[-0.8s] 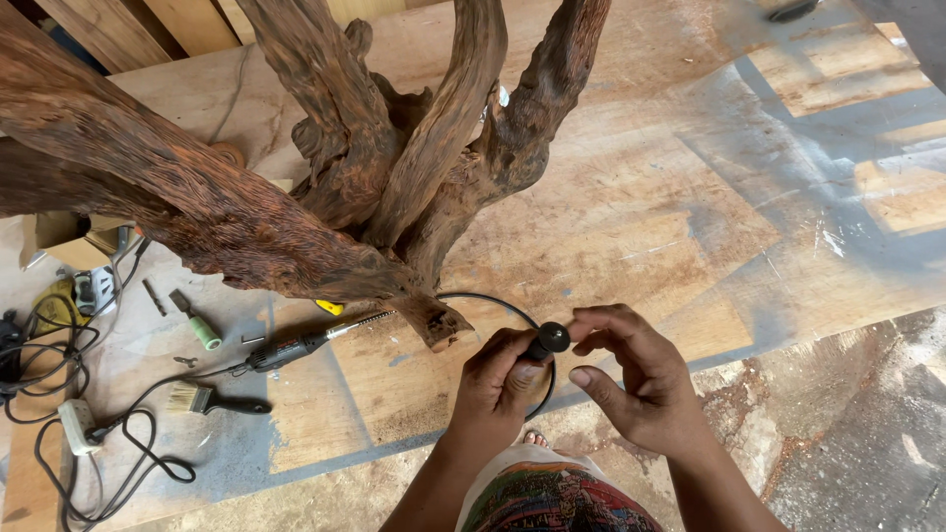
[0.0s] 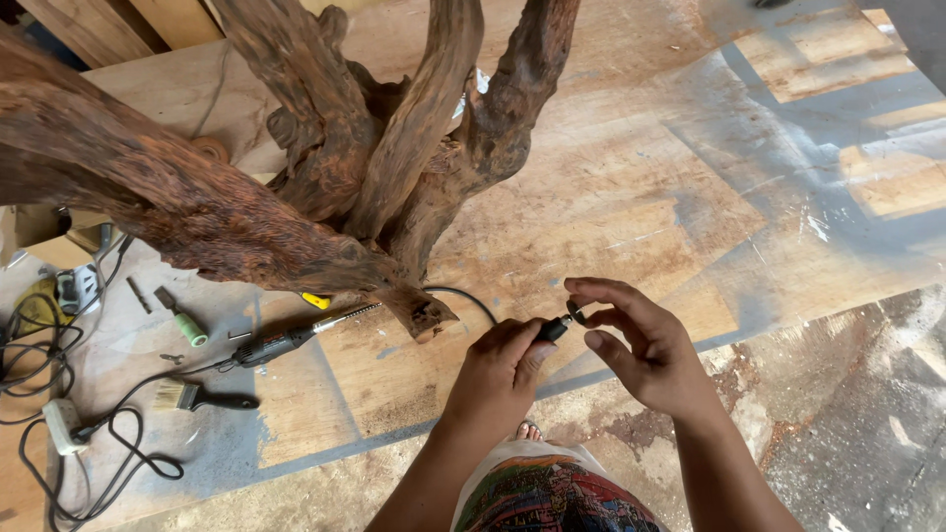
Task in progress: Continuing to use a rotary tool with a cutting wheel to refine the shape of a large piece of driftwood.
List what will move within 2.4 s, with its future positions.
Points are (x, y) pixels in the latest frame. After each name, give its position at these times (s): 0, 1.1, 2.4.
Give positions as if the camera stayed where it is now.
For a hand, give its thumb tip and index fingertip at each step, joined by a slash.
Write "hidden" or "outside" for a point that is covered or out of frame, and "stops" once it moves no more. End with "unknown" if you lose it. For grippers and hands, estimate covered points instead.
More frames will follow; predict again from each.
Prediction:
black rotary tool handpiece with cutting wheel: (548, 331) (564, 331) (568, 335)
left hand: (546, 345)/(552, 327) (555, 351)/(552, 348) (563, 354)/(556, 354)
right hand: (589, 334)/(577, 290) (598, 333)/(584, 301) (615, 324)/(601, 316)

